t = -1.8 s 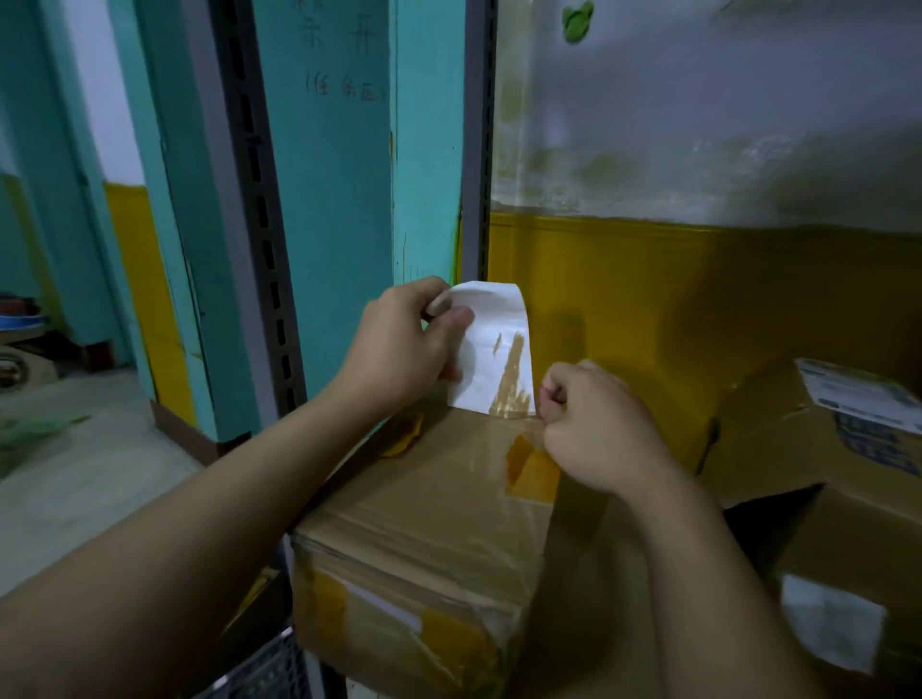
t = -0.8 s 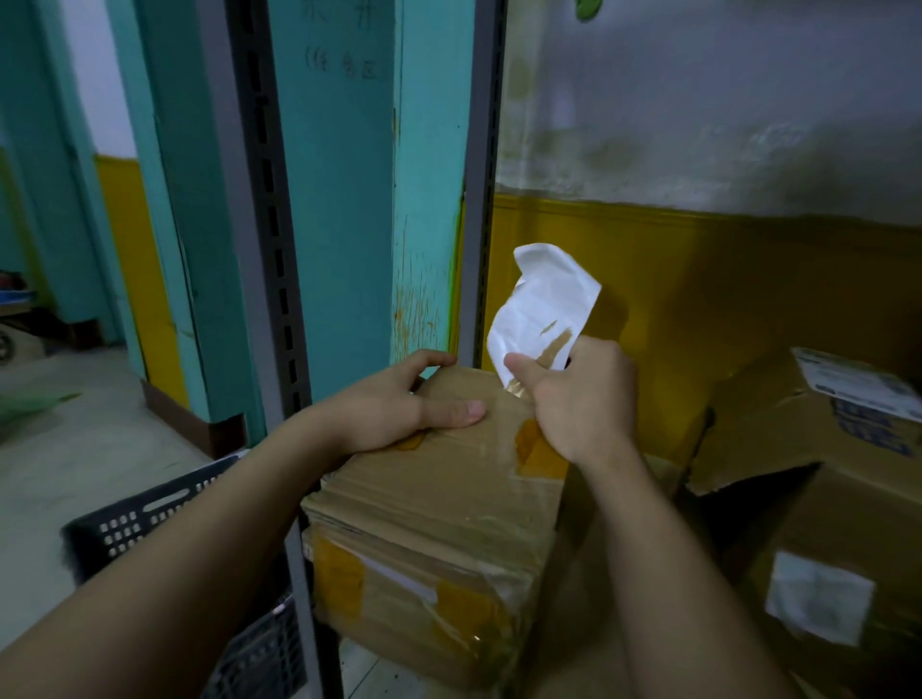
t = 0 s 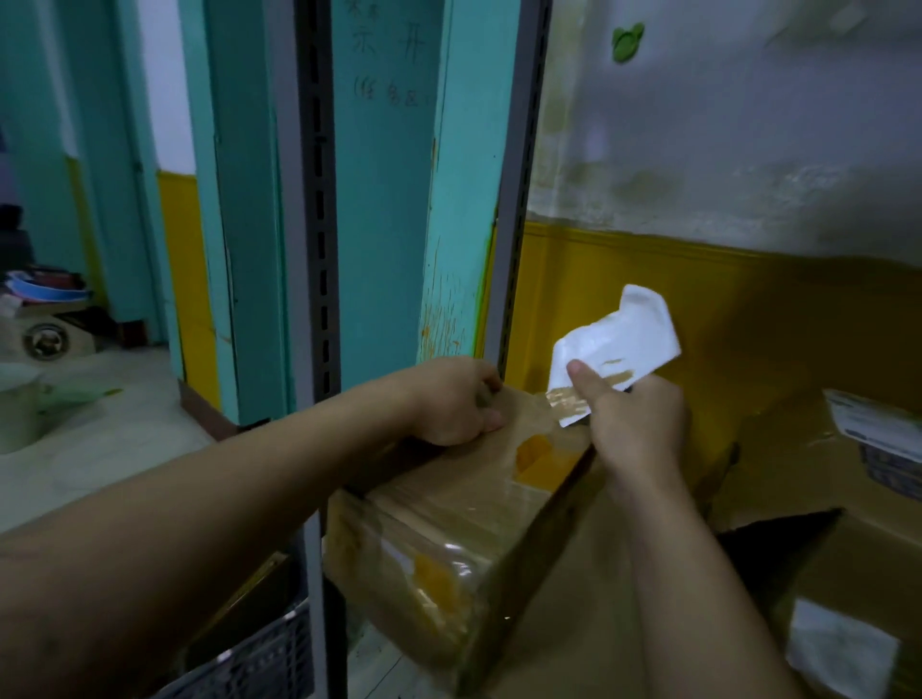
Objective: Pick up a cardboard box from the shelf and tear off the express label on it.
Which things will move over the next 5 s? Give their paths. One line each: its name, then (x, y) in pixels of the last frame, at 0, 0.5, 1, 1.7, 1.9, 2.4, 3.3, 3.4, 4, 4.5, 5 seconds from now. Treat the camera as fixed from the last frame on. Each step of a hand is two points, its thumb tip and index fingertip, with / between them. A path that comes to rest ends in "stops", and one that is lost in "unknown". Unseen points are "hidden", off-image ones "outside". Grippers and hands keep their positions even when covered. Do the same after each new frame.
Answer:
white express label: (617, 350) (613, 359) (611, 382) (590, 423) (615, 416) (620, 427) (628, 454) (632, 450) (576, 408) (568, 403) (589, 356)
left hand: (502, 413)/(503, 383) (540, 421)/(540, 373) (542, 411)/(549, 395) (526, 420)/(547, 401) (529, 416)/(549, 397) (530, 418)/(554, 397) (529, 419)/(558, 392) (529, 414)/(557, 389) (532, 414)/(558, 394) (528, 413)/(544, 395) (526, 426)/(530, 394)
right hand: (568, 358)/(581, 382) (591, 367)/(596, 385) (596, 388)/(730, 337) (523, 382)/(557, 393) (532, 378)/(561, 379) (555, 399)/(577, 400) (556, 392)/(555, 403) (558, 402)/(558, 398) (549, 437)/(536, 366) (613, 411)/(565, 383) (625, 362)/(592, 349)

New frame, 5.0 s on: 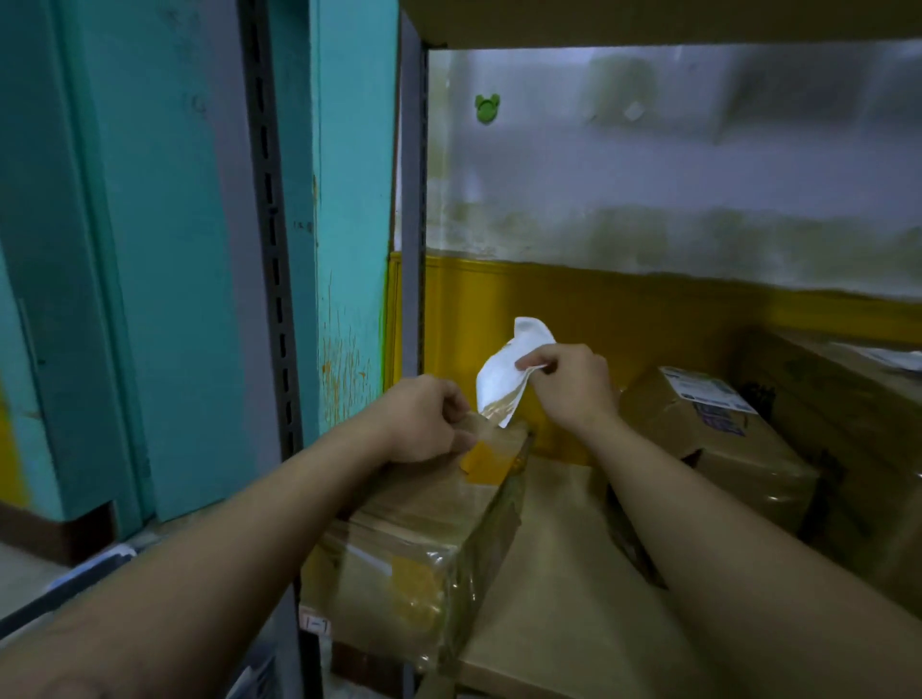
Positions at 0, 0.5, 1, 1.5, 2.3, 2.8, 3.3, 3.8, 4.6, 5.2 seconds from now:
white express label: (510, 369) (523, 382) (518, 389) (524, 399) (512, 405) (518, 400) (517, 401) (507, 400) (496, 400) (465, 364)
left hand: (475, 439)/(468, 410) (506, 421)/(507, 410) (520, 419)/(509, 419) (515, 420)/(523, 412) (517, 425)/(509, 427) (510, 421)/(502, 426) (495, 420)/(495, 428) (492, 395)/(491, 402) (475, 389)/(466, 364) (458, 366)/(434, 329)
right hand: (539, 370)/(512, 363) (532, 395)/(526, 377) (532, 393)/(528, 386) (534, 403)/(523, 385) (530, 412)/(508, 406) (526, 414)/(514, 409) (524, 422)/(515, 426) (518, 424)/(513, 425) (505, 423)/(501, 422) (508, 418)/(509, 421)

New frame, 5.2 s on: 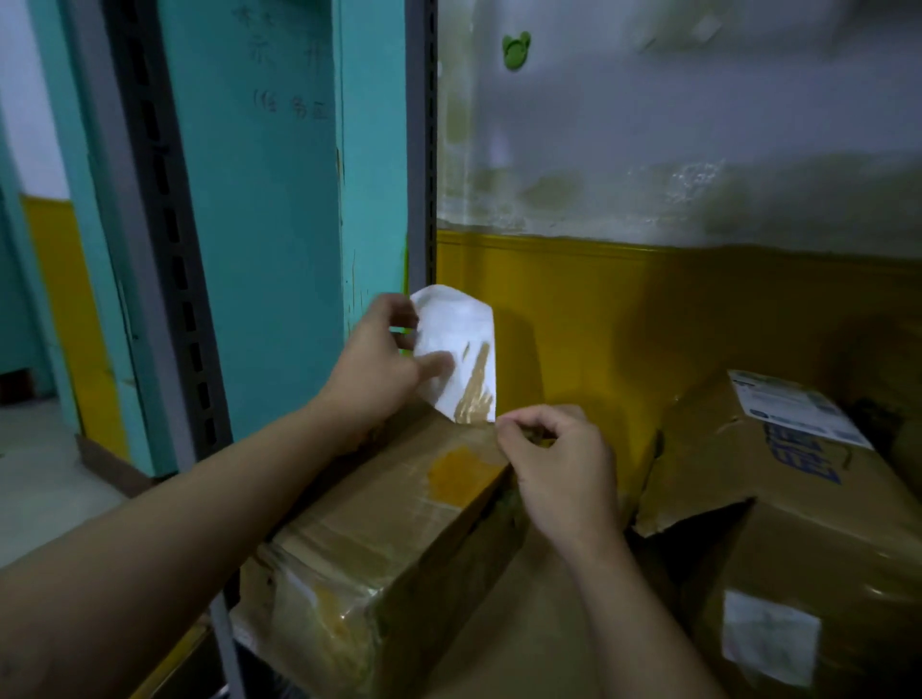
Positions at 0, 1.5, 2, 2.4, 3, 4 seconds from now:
taped cardboard box with orange patches: (392, 545) (380, 547) (381, 556) (376, 552) (385, 551) (381, 561)
white express label: (458, 353) (456, 335) (445, 331) (453, 333) (468, 355) (487, 374)
left hand: (448, 355)/(424, 310) (479, 400)/(468, 397) (472, 402)/(456, 399) (472, 405)/(457, 400) (485, 393)/(462, 383) (490, 419)/(476, 424)

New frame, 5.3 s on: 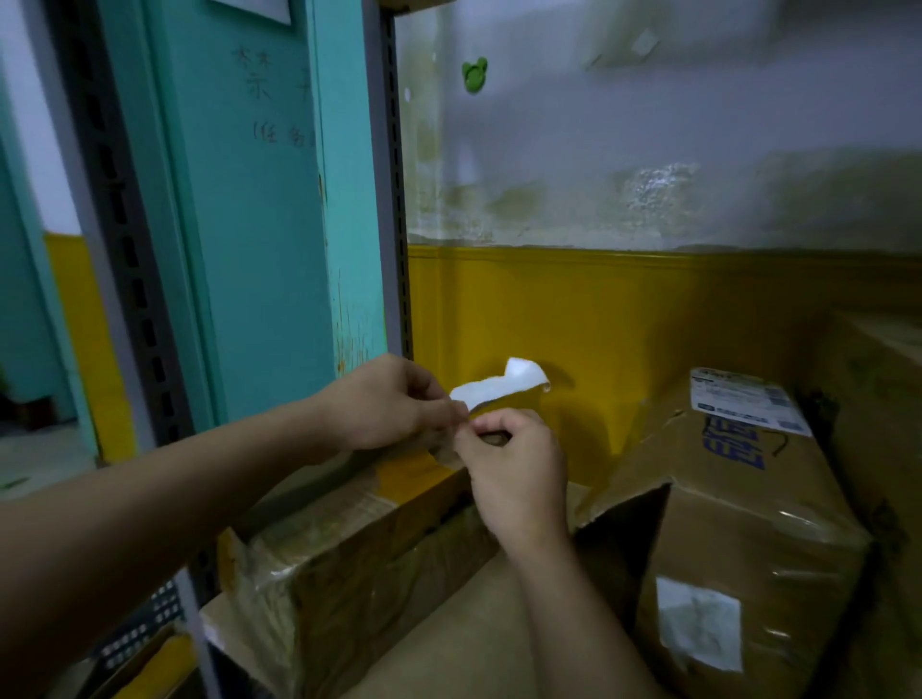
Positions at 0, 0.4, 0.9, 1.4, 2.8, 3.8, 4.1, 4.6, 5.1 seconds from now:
white express label: (497, 385) (498, 379) (501, 385) (482, 370) (469, 360) (491, 364) (486, 363) (497, 369) (503, 366)
left hand: (474, 404)/(458, 419) (471, 407)/(461, 415) (461, 413)/(458, 418) (463, 414)/(453, 419) (446, 411)/(434, 419) (453, 398)/(436, 418) (453, 398)/(431, 417) (449, 389)/(433, 408) (467, 389)/(425, 407)

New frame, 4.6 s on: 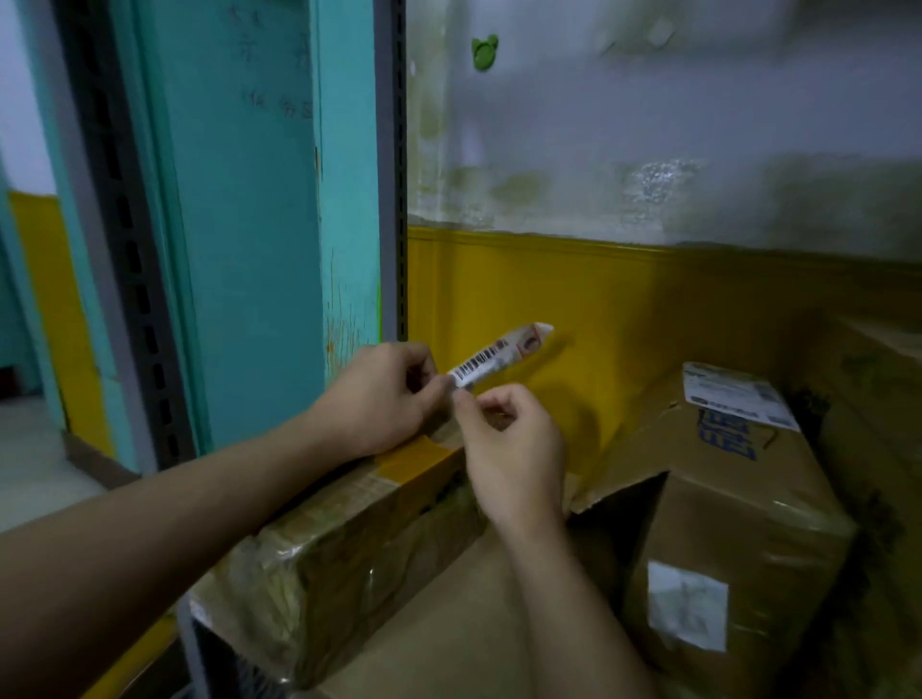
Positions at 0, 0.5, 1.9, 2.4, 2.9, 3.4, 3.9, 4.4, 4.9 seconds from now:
taped cardboard box with orange patches: (357, 530) (357, 535) (356, 530) (353, 524) (348, 519) (339, 515) (334, 514) (303, 526) (317, 525)
white express label: (498, 355) (505, 352) (428, 343) (393, 316) (381, 305) (365, 323) (361, 341) (359, 351) (370, 350)
left hand: (449, 372)/(431, 391) (468, 373)/(424, 389) (416, 374)/(394, 399) (393, 343)/(376, 376) (357, 327)/(359, 356) (336, 341)/(333, 374) (334, 358)/(332, 390) stops
right hand: (459, 389)/(470, 405) (448, 394)/(451, 404) (455, 398)/(456, 411) (463, 401)/(460, 411) (449, 401)/(449, 415) (453, 397)/(456, 418) (420, 413)/(401, 404) (403, 418)/(407, 381) (315, 519)/(367, 435)

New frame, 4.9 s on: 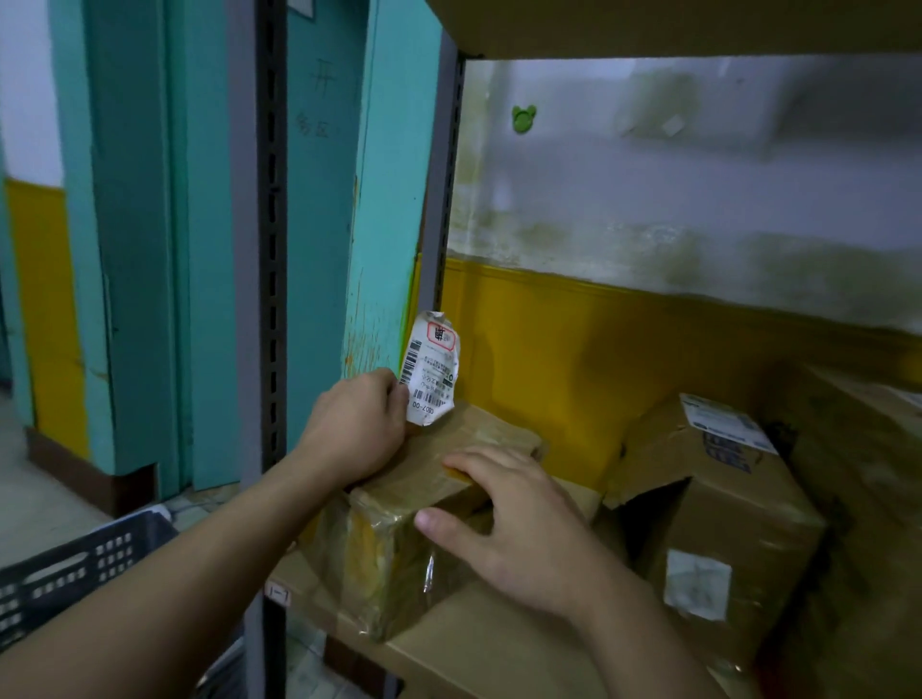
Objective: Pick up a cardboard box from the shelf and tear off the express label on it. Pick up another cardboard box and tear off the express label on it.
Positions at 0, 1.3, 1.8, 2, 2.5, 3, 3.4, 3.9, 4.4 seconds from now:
taped cardboard box with orange patches: (418, 512) (405, 536) stops
white express label: (431, 369) (485, 355) (591, 393) (665, 438) hidden hidden hidden hidden hidden
left hand: (406, 375)/(395, 401) (426, 363)/(443, 383) (546, 388)/(543, 355) (685, 434)/(683, 357) unknown
right hand: (416, 507)/(439, 442) (443, 393)/(522, 266) (593, 396)/(594, 393) (679, 434)/(719, 491) unknown

